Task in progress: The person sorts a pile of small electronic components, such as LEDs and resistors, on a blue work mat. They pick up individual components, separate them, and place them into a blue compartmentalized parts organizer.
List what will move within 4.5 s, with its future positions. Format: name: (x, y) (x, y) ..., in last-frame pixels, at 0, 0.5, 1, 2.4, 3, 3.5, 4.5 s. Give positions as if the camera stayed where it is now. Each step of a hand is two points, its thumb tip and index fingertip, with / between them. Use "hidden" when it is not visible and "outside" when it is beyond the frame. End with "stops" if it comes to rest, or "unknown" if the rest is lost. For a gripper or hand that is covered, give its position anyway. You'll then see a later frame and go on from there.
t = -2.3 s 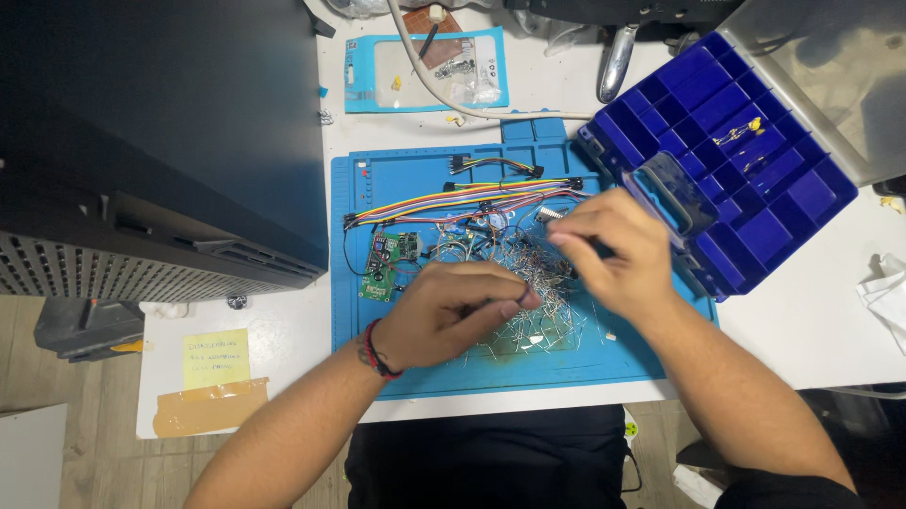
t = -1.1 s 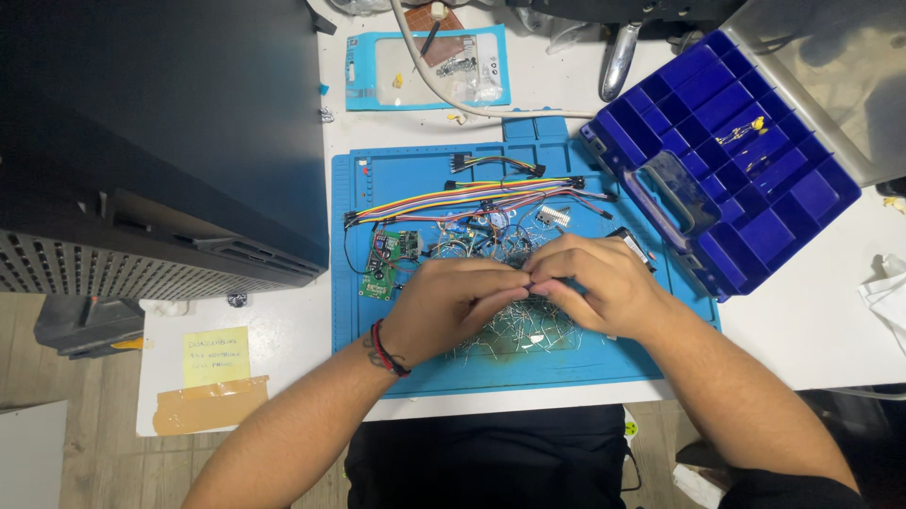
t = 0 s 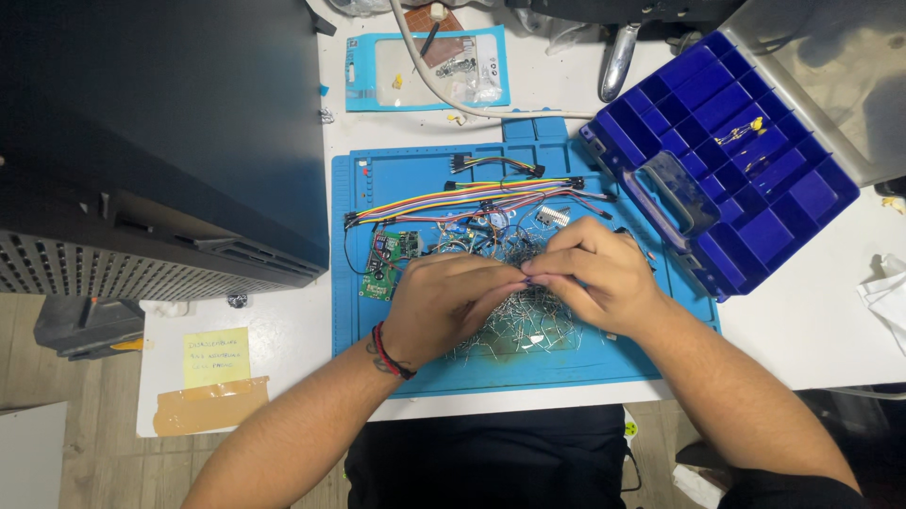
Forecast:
small blue-purple LED: (529, 281) (530, 280) (530, 279) (533, 274) (528, 272) (542, 269) (722, 142)
left hand: (514, 282)/(531, 279) (513, 281)/(531, 274) (514, 281)/(530, 273) (514, 280)/(533, 268) (518, 279)/(532, 271) (520, 284)/(531, 254) (517, 286)/(526, 269)
right hand: (536, 268)/(529, 272) (533, 263)/(526, 269) (533, 262)/(525, 268) (540, 266)/(534, 273) (534, 261)/(533, 265) (550, 255)/(547, 259) (706, 137)/(708, 127)

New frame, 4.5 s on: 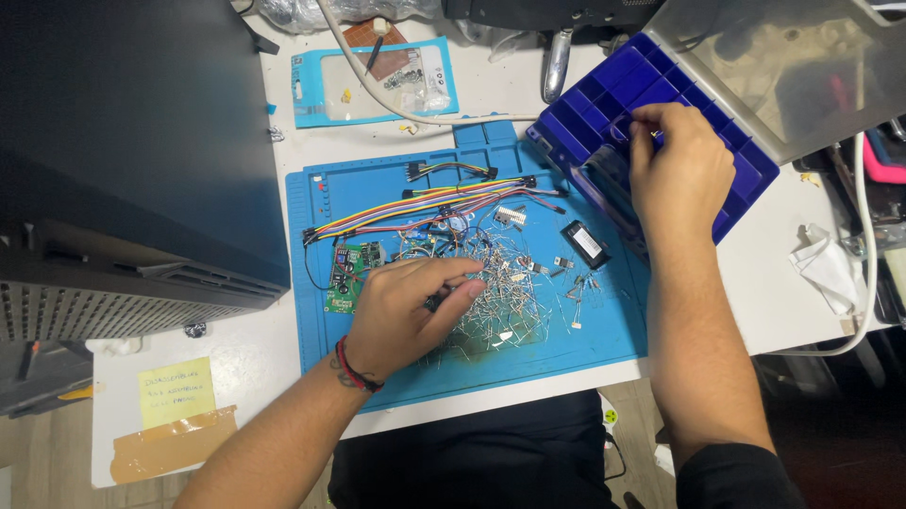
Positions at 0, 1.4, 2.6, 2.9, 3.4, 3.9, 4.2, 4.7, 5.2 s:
small blue-purple LED: (653, 133) (595, 117) stops
left hand: (476, 283)/(484, 267) (472, 283)/(471, 270) (389, 235)/(401, 221) (399, 231)/(410, 216) (458, 284)/(452, 244) (453, 263)/(465, 254) (456, 265)/(466, 257) (465, 269)/(470, 252) (467, 277)/(467, 263)
right hand: (640, 129)/(641, 120) (645, 117)/(618, 103) (439, 331)/(450, 306) (438, 317)/(444, 311) (464, 276)/(470, 276) (463, 263)/(469, 261) (467, 261)/(473, 261) (468, 266)/(473, 266) (468, 273)/(476, 272)

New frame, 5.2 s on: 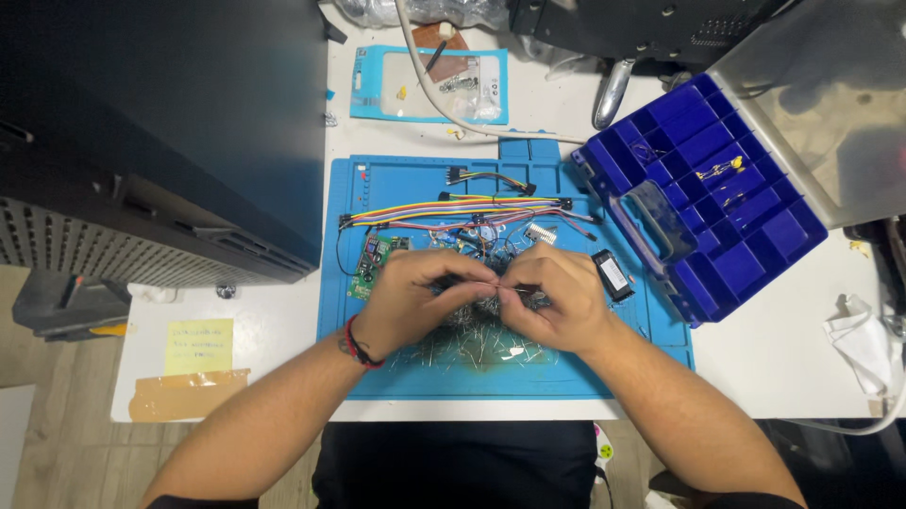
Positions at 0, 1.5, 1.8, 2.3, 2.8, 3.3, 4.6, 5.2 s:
small resistor with thin wire leads: (501, 287) (725, 179) (770, 178) hidden hidden hidden hidden hidden
left hand: (491, 291)/(494, 278) (478, 268)/(479, 267) (491, 286)/(490, 280) (493, 296)/(495, 286) (474, 316)/(473, 308) (480, 305)/(474, 302) (495, 290)/(496, 287) (498, 298)/(501, 268)
right hand: (493, 287)/(501, 288) (721, 189)/(731, 169) (773, 179)/(781, 178) (708, 185)/(701, 195) (510, 305)/(508, 296) (502, 317)/(495, 303) (502, 284)/(500, 287) (513, 273)/(512, 275)

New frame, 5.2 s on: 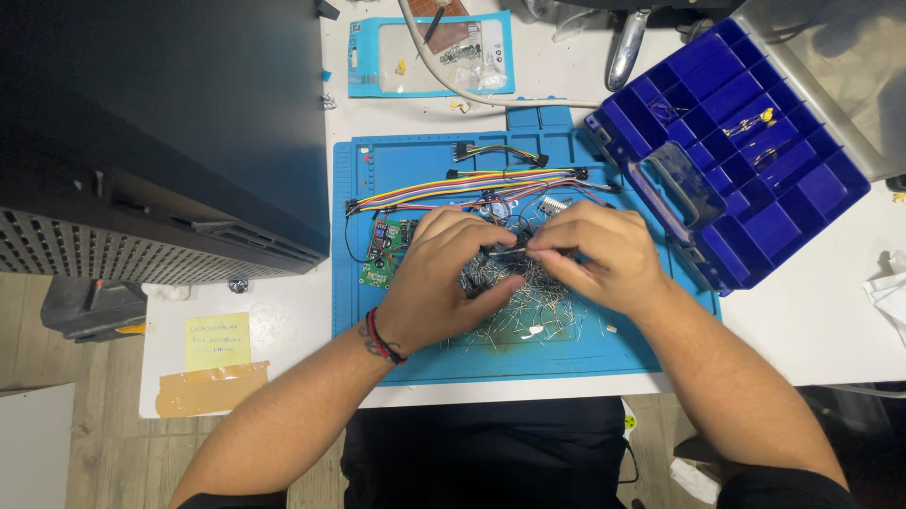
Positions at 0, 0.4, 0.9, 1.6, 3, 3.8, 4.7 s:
small resistor with thin wire leads: (524, 250) (519, 260) (516, 261) (515, 262) stops
left hand: (514, 274)/(516, 242) (509, 264)/(511, 258) (508, 264)/(507, 259) (505, 263)/(507, 256) (511, 269)/(511, 262) (507, 265)/(510, 258) (511, 271)/(510, 268)
right hand: (529, 247)/(528, 249) (522, 257)/(524, 259) stops

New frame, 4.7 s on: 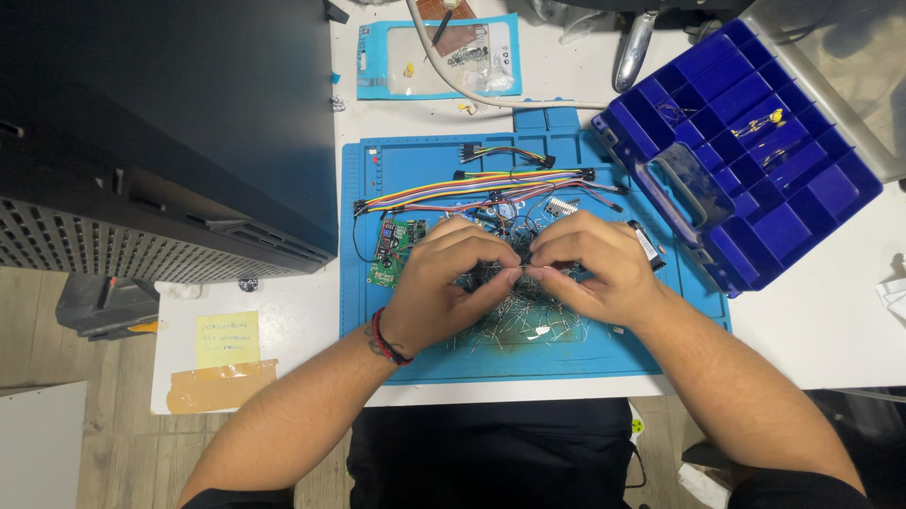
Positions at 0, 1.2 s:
small resistor with thin wire leads: (524, 267) (841, 108)
right hand: (527, 262)/(529, 264) (862, 114)/(840, 114)

